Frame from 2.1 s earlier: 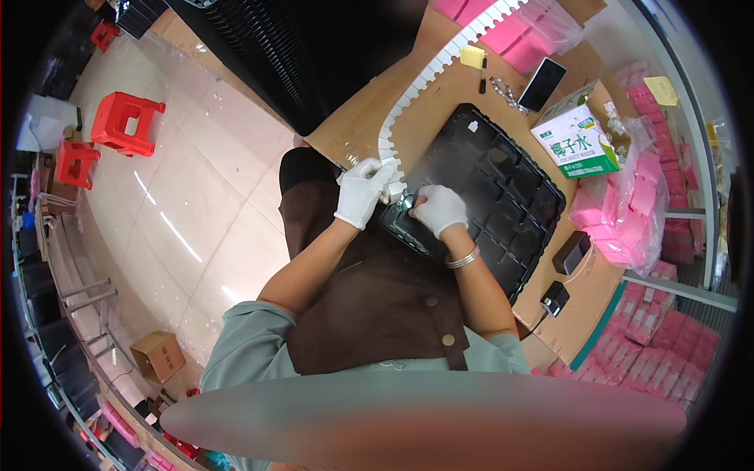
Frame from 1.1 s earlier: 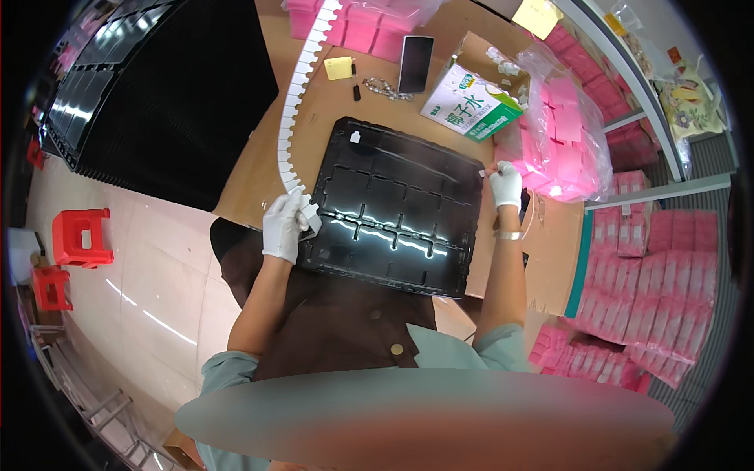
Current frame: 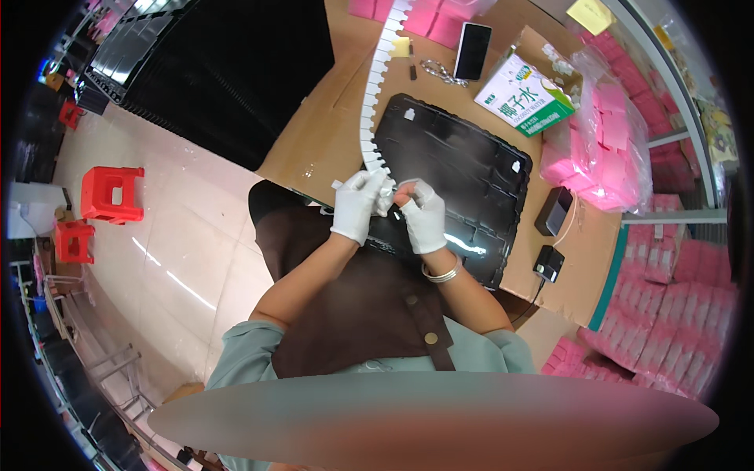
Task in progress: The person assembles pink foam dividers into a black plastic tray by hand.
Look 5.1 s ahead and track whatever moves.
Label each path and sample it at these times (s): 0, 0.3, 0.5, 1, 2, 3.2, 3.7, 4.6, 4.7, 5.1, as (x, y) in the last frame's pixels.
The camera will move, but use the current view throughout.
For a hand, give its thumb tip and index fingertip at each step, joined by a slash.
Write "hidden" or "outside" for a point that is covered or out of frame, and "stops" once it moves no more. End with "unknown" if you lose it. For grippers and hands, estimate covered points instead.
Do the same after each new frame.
white adhesive tab strip: (375, 85) (335, 83) (339, 81) (345, 86) (352, 71) (351, 64) (349, 69) (343, 78) (342, 78) (345, 71)
left hand: (380, 172)/(384, 178) (338, 160)/(345, 161) (337, 160)/(347, 160) (340, 165)/(348, 167) (342, 166)/(349, 175) (342, 166)/(350, 169) stops
right hand: (396, 197)/(399, 196) (495, 221)/(494, 221) (495, 259)/(493, 260) (493, 267)/(494, 262) (526, 167)/(524, 164) (517, 167)/(518, 165) (521, 166)/(518, 166) (524, 168)/(522, 169) (523, 168)/(522, 169) (458, 129)/(457, 129)

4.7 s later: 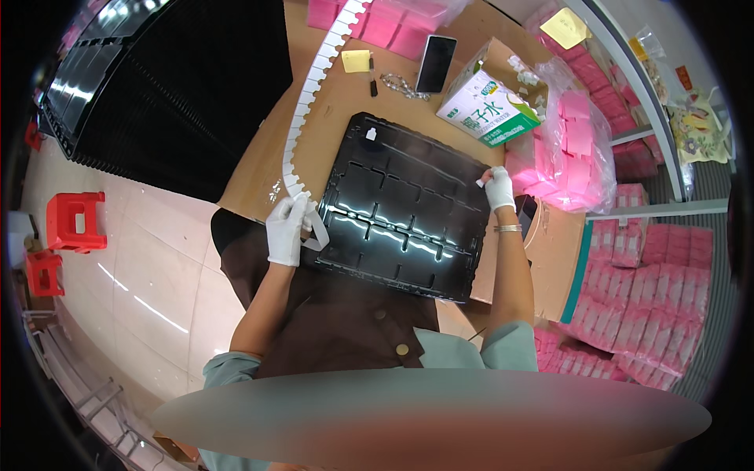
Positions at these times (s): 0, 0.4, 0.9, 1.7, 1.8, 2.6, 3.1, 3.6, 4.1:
white adhesive tab strip: (304, 101) (308, 95) (293, 87) (338, 104) (332, 102) (355, 78) (375, 46) (361, 35) (345, 84)
left hand: (301, 198)/(308, 197) (306, 195)/(312, 196) (280, 201)/(284, 201) (302, 210)/(305, 207) (302, 209)/(302, 208) (353, 215)/(353, 210) (322, 197)/(328, 190) (309, 193)/(316, 190) (387, 203)/(403, 215)
right hand: (487, 178)/(486, 180) (421, 145)/(420, 145) (379, 130)/(380, 128) (532, 80)/(528, 81) (503, 92)/(499, 96) (366, 207)/(363, 205) (520, 76)/(524, 71) (560, 171)/(564, 166) (590, 173)/(585, 173)

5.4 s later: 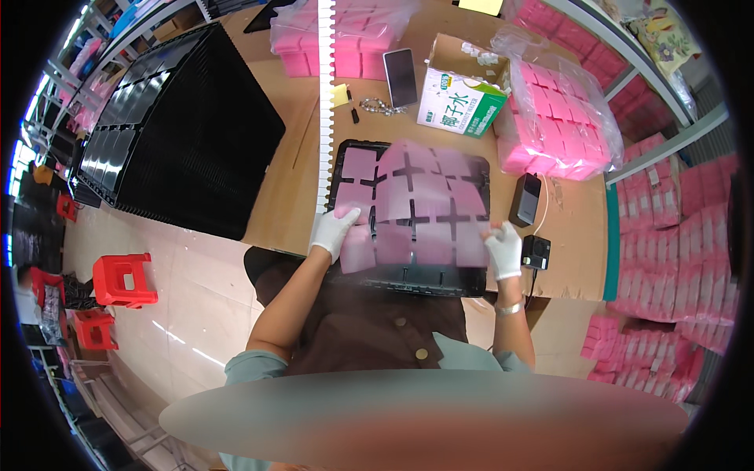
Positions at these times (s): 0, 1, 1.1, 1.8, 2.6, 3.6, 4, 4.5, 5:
white adhesive tab strip: (326, 115) (326, 115) (326, 115) (326, 115) (326, 115) (326, 115) (326, 115) (326, 115) (284, 129)
black plastic tray: (409, 219) (409, 219) (409, 219) (409, 219) (409, 214) (412, 215) (57, 195) (120, 118) (99, 154)
pink foam divider sheet: (412, 205) (407, 216) (408, 215) (409, 215) (408, 214) (412, 215) (49, 190) hidden hidden
left hand: (355, 208)/(356, 209) (402, 209)/(392, 182) (409, 204)/(400, 177) (374, 186)/(362, 171) (333, 281)/(343, 267) (338, 254)/(322, 239) (73, 304)/(53, 312) (131, 160)/(125, 150) (136, 155)/(134, 141)
right hand: (484, 233)/(490, 228) (456, 217)/(478, 195) (444, 210)/(467, 184) (449, 213)/(470, 180) (470, 281)/(469, 271) (483, 263)/(500, 257) (466, 215)/(471, 200) (363, 193)/(362, 180) (327, 143)/(328, 140)

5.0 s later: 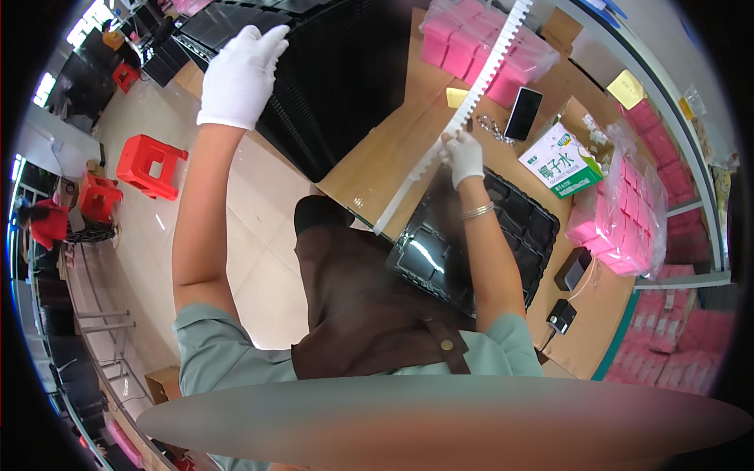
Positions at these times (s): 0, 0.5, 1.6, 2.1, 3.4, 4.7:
white adhesive tab strip: (464, 113) (447, 96) (420, 70) (421, 84) (453, 110) (514, 123)
black plastic tray: (253, 14) (293, 9) stops
small white adhesive tab: hidden hidden hidden hidden (436, 196) (550, 226)
left hand: (281, 44)/(283, 30) (429, 169)/(424, 168) (404, 171)/(407, 176) (419, 181)/(419, 185) (437, 180)/(439, 184) (464, 182)/(464, 186)
right hand: (442, 137)/(443, 135) (449, 152)/(449, 149) (463, 172)/(468, 166) (423, 195)/(425, 193) (440, 201)/(441, 199) (467, 205)/(470, 200)

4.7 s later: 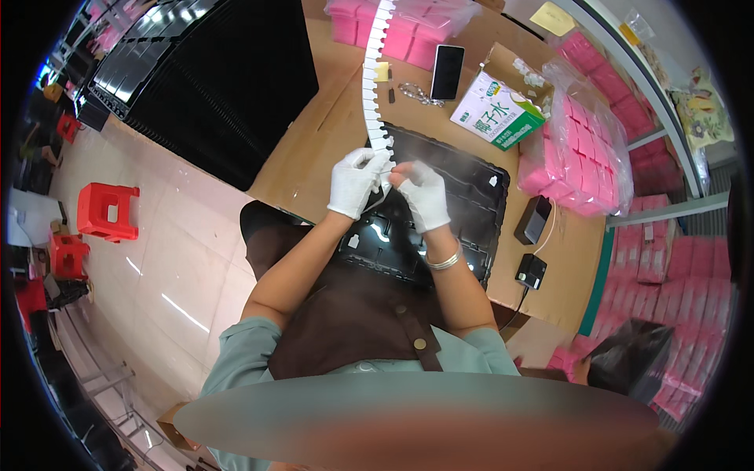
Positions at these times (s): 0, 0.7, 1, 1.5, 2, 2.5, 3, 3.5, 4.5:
white adhesive tab strip: (370, 80) (362, 97) (378, 112) (358, 111) (348, 112) (341, 78) (342, 74) (323, 76) (283, 74)
small white adhesive tab: (391, 168) (483, 248) (470, 279) (469, 283) (475, 288) hidden hidden hidden hidden
left hand: (385, 156)/(387, 160) (365, 142)/(369, 146) (373, 148)/(377, 154) (355, 145)/(360, 150) (348, 144)/(353, 149) (338, 147)/(342, 146) (341, 148)/(345, 149) (335, 146)/(340, 146) (327, 149)/(333, 151)
right hand: (395, 178)/(397, 173) (491, 247)/(488, 244) (476, 276)/(476, 275) (479, 280)/(480, 278) (487, 277)/(482, 273) (500, 182)/(497, 180) (499, 182)/(498, 182) (467, 158)/(464, 158) (405, 143)/(403, 148)

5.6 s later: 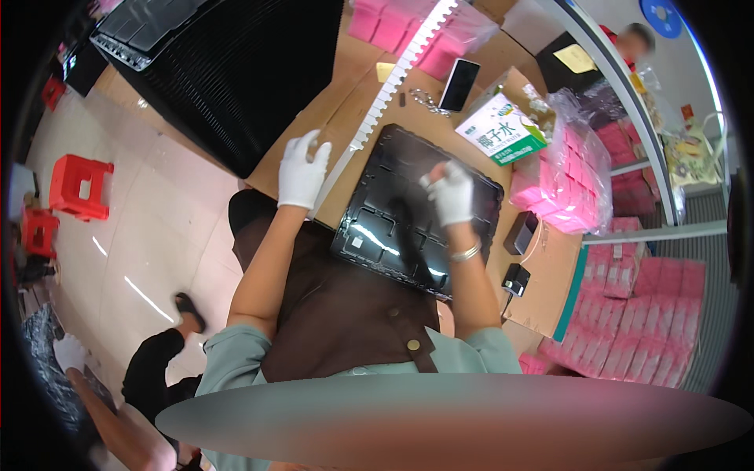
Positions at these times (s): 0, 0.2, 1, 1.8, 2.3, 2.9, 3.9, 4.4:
pink foam divider sheet: hidden hidden hidden (580, 174) (586, 176) (448, 184) (442, 212) (441, 221)
small white adhesive tab: (357, 241) (357, 241) (389, 213) hidden hidden hidden hidden hidden
left hand: (331, 146)/(324, 135) (339, 167)/(337, 160) (358, 207)/(360, 202) (354, 194)/(356, 191) (349, 186)/(355, 186) (407, 188)/(410, 192) (397, 170)/(396, 170) (405, 212)/(413, 172)
right hand: (431, 182)/(428, 182) (413, 202)/(407, 201) (403, 203)/(402, 205) (556, 182)/(557, 177) (612, 190)/(605, 188) (440, 225)/(445, 220) (478, 267)/(475, 270) (470, 274)/(465, 273)

